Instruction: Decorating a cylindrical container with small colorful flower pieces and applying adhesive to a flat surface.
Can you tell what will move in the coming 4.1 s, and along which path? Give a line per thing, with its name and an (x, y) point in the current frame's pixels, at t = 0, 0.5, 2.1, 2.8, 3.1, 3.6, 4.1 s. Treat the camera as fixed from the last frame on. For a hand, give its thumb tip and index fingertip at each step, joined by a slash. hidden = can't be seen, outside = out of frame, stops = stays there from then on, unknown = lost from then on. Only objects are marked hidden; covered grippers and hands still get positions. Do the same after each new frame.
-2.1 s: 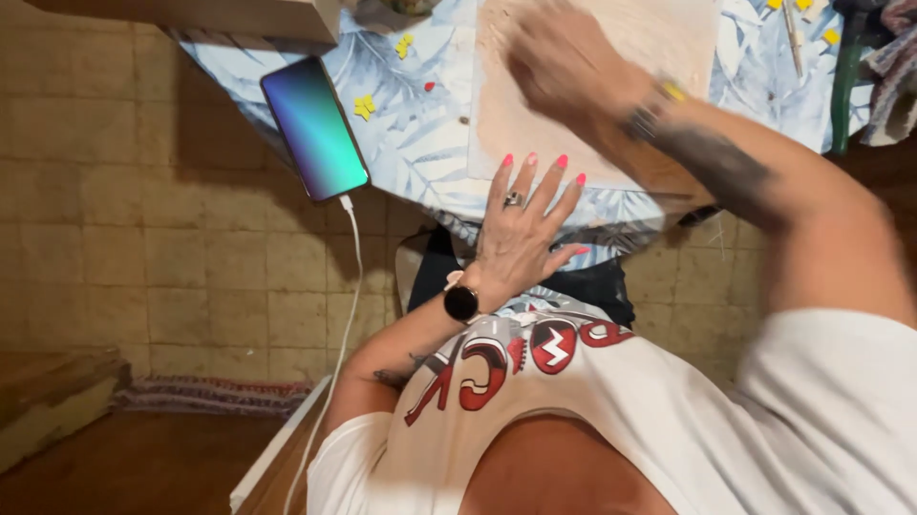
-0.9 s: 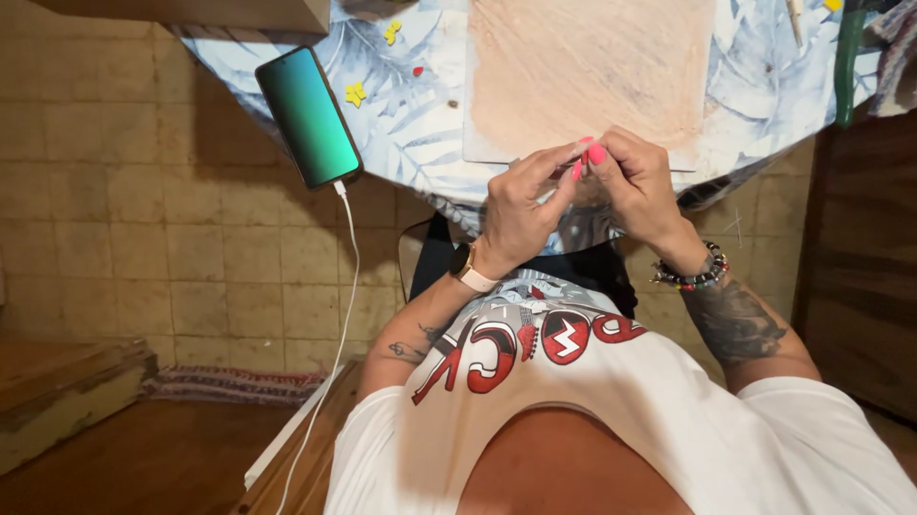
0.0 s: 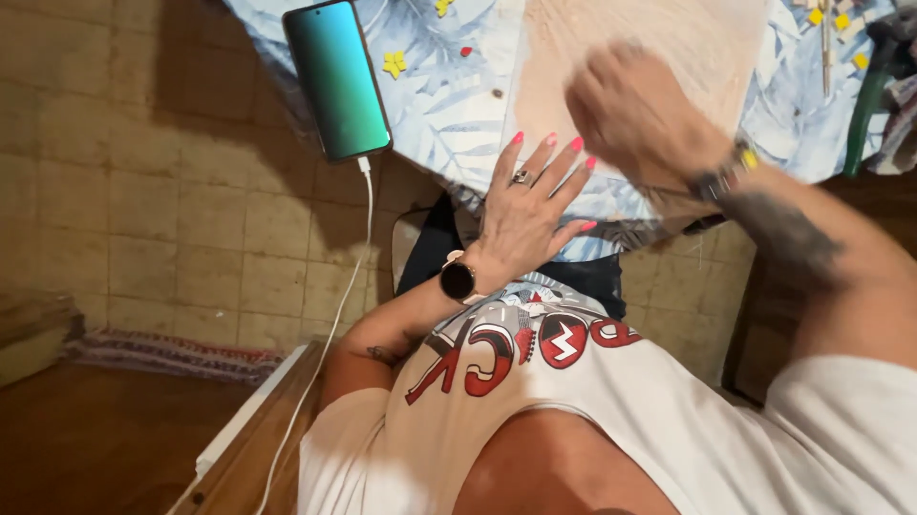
left hand: (589, 224)/(590, 165) (601, 197)/(601, 151) (590, 224)/(591, 160) (616, 182)/(627, 151) (612, 178)/(622, 158) (610, 201)/(597, 150) (588, 226)/(577, 160)
right hand: (573, 90)/(597, 101) (654, 165)/(665, 164) (555, 28)/(572, 40) (631, 159)/(630, 172) (629, 160)/(629, 186) (662, 175)/(672, 165) unknown

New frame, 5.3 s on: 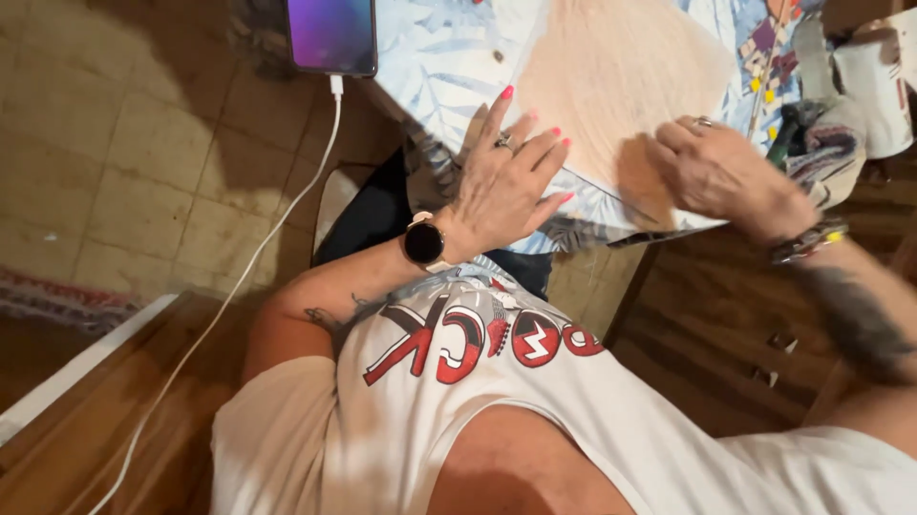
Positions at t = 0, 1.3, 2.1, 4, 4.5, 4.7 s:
left hand: (571, 193)/(571, 142) (563, 218)/(570, 157) (546, 222)/(555, 159) (572, 232)/(591, 178) stops
right hand: (668, 171)/(656, 164) (587, 31)/(594, 46) (573, 81)/(576, 73) unknown

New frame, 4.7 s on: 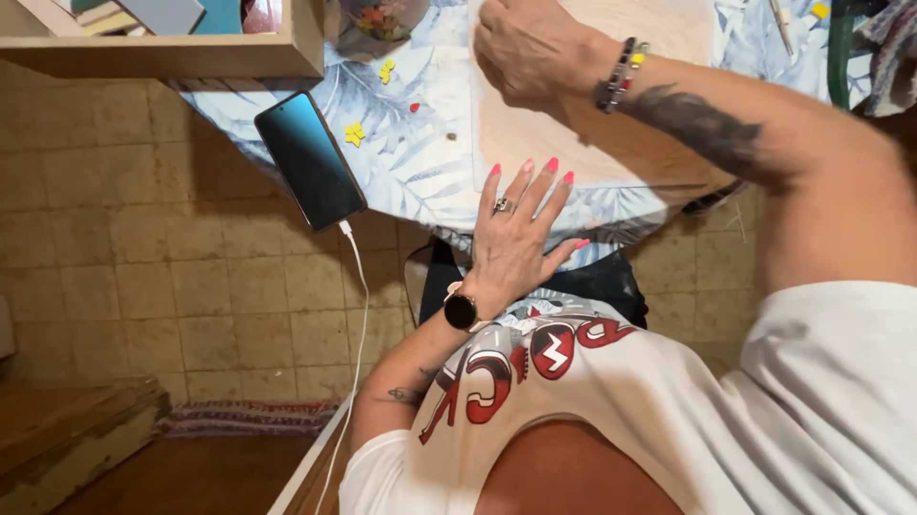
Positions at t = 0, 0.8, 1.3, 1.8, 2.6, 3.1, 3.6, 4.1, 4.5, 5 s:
left hand: (584, 239)/(569, 182) (595, 181)/(601, 166) (601, 206)/(610, 175) (590, 205)/(597, 180) (581, 236)/(563, 178) (586, 235)/(567, 172) (584, 215)/(570, 164) (585, 202)/(603, 167) (591, 204)/(606, 170) (592, 208)/(600, 179)
right hand: (489, 60)/(514, 58) (592, 182)/(575, 193) (601, 182)/(588, 201) (592, 183)/(580, 204) (499, 62)/(517, 72) (551, 135)/(564, 132) (649, 133)/(653, 128) (594, 182)/(583, 193) (608, 188)/(592, 201) (606, 185)/(591, 201)

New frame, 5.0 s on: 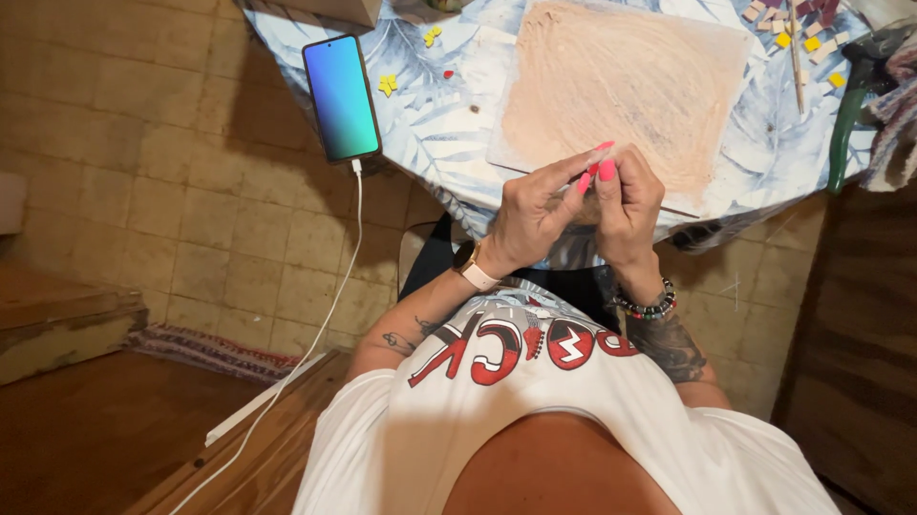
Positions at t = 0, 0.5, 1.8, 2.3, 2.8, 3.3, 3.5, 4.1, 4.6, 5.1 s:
small red mosaic tile piece: (593, 169) (583, 174) hidden hidden (603, 166) (599, 169) (597, 170) (591, 173) (579, 168) (573, 166)
left hand: (588, 180)/(602, 153) (579, 183)/(593, 157) (568, 220)/(570, 166) (579, 177)/(583, 135) (598, 179)/(609, 151) (589, 192)/(614, 139) (587, 177)/(619, 142) (580, 166)/(610, 148) (570, 171)/(596, 143) (564, 171)/(588, 140)
right hand: (606, 163)/(591, 181) (596, 166)/(581, 188) (550, 40)/(560, 50) (649, 153)/(654, 165) (613, 164)/(608, 180) (612, 161)/(602, 177) (610, 167)/(600, 187) (603, 171)/(589, 188) (594, 170)/(578, 185) (589, 167)/(572, 181)

